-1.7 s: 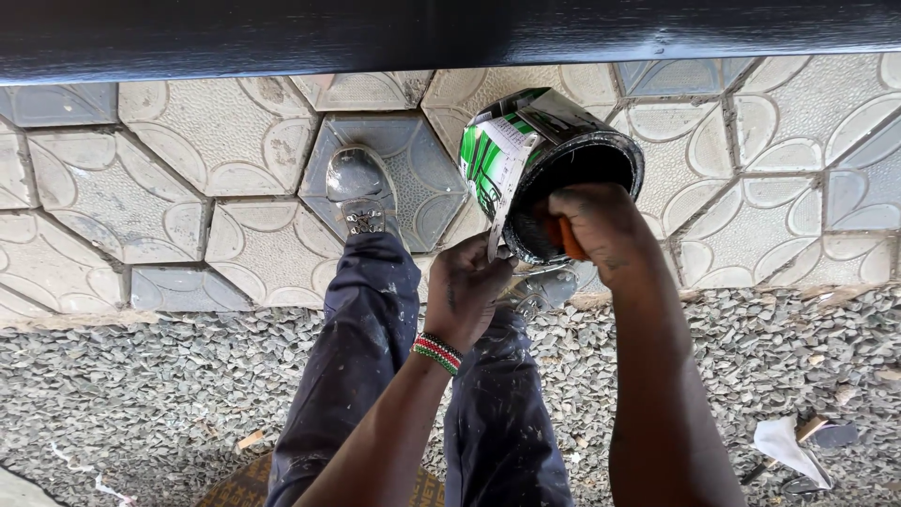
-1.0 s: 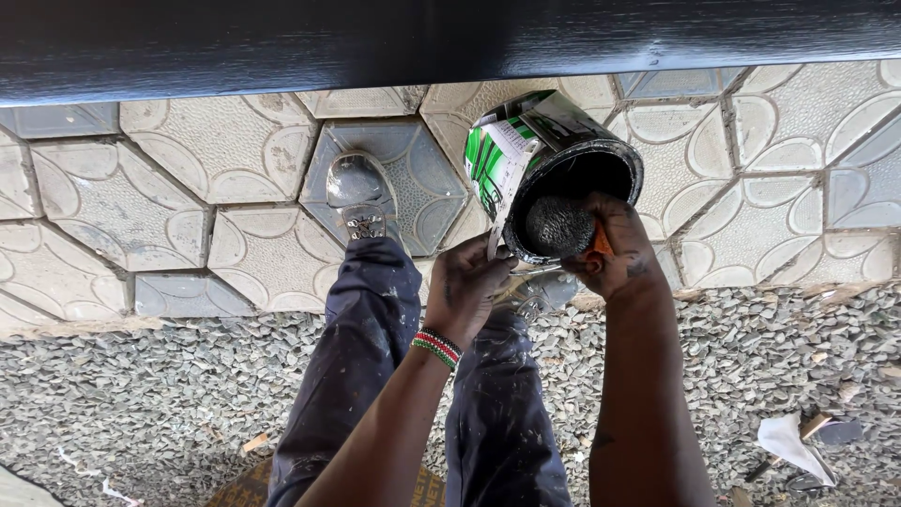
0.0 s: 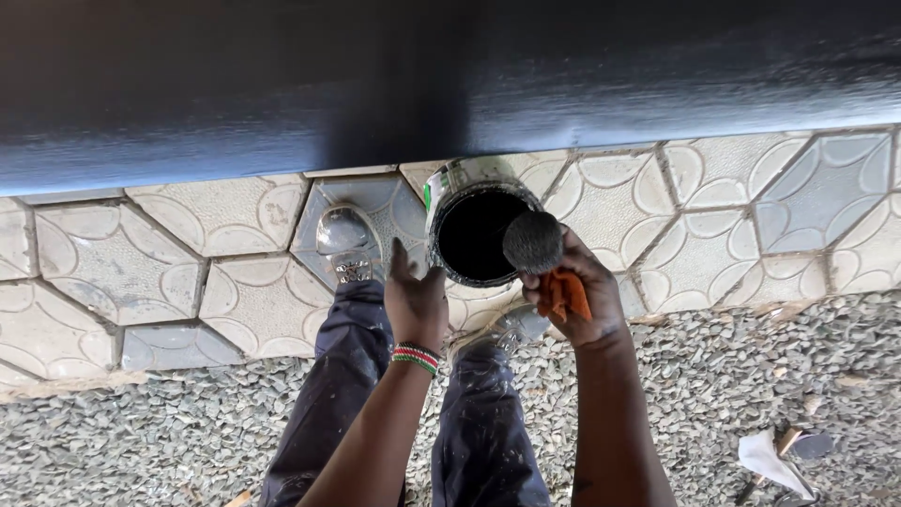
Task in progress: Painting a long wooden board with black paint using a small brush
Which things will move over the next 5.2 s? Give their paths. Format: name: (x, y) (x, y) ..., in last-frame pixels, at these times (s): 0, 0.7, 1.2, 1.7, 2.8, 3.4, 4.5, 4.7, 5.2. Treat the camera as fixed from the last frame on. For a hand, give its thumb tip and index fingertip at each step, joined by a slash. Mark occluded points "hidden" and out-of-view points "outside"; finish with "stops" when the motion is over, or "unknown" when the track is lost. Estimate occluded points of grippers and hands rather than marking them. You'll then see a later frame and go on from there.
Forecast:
small orange-handled paint brush: (545, 261) (552, 168) (534, 105) (463, 124) (421, 156) (462, 147) (400, 59) (820, 49) (251, 47)
left hand: (438, 271)/(397, 241) (333, 317)/(375, 317) (299, 302)/(333, 326) (545, 328)/(521, 417) (360, 268)/(419, 316) (519, 214)/(561, 279) (409, 37)/(472, 146) (548, 77)/(598, 185) (162, 231)/(310, 318)
right hand: (559, 258)/(550, 232) (580, 160)/(568, 165) (515, 110)/(519, 94) (442, 141)/(444, 107) (409, 164)/(402, 140) (450, 145)/(445, 132) (377, 91)/(368, 65) (812, 38)/(815, 21) (232, 40)/(224, 36)

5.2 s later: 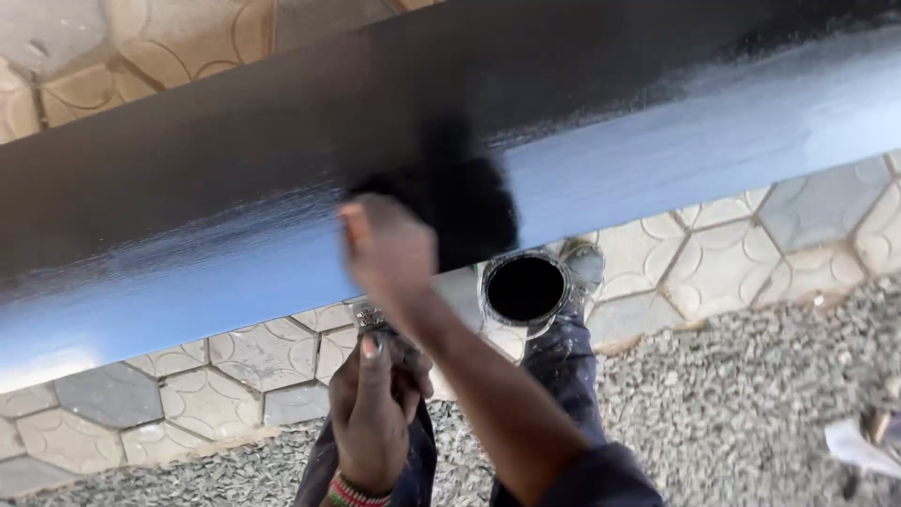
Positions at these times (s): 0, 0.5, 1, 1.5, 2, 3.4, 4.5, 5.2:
small orange-handled paint brush: (359, 221) (519, 305) (535, 280) (524, 293) (525, 299) (409, 187) (818, 74) (699, 77)
left hand: (366, 345)/(424, 372) (462, 362)/(486, 387) (498, 345)/(498, 329) (472, 324)/(483, 328) (449, 315)/(468, 323) (272, 107)/(309, 137) (374, 73)/(389, 127) (332, 76)/(361, 118)
right hand: (350, 221)/(345, 219) (527, 311)/(525, 302) (529, 275)/(532, 283) (534, 278)/(530, 284) (538, 278)/(536, 288) (396, 202)/(395, 187) (821, 88)/(815, 64) (691, 82)/(688, 63)

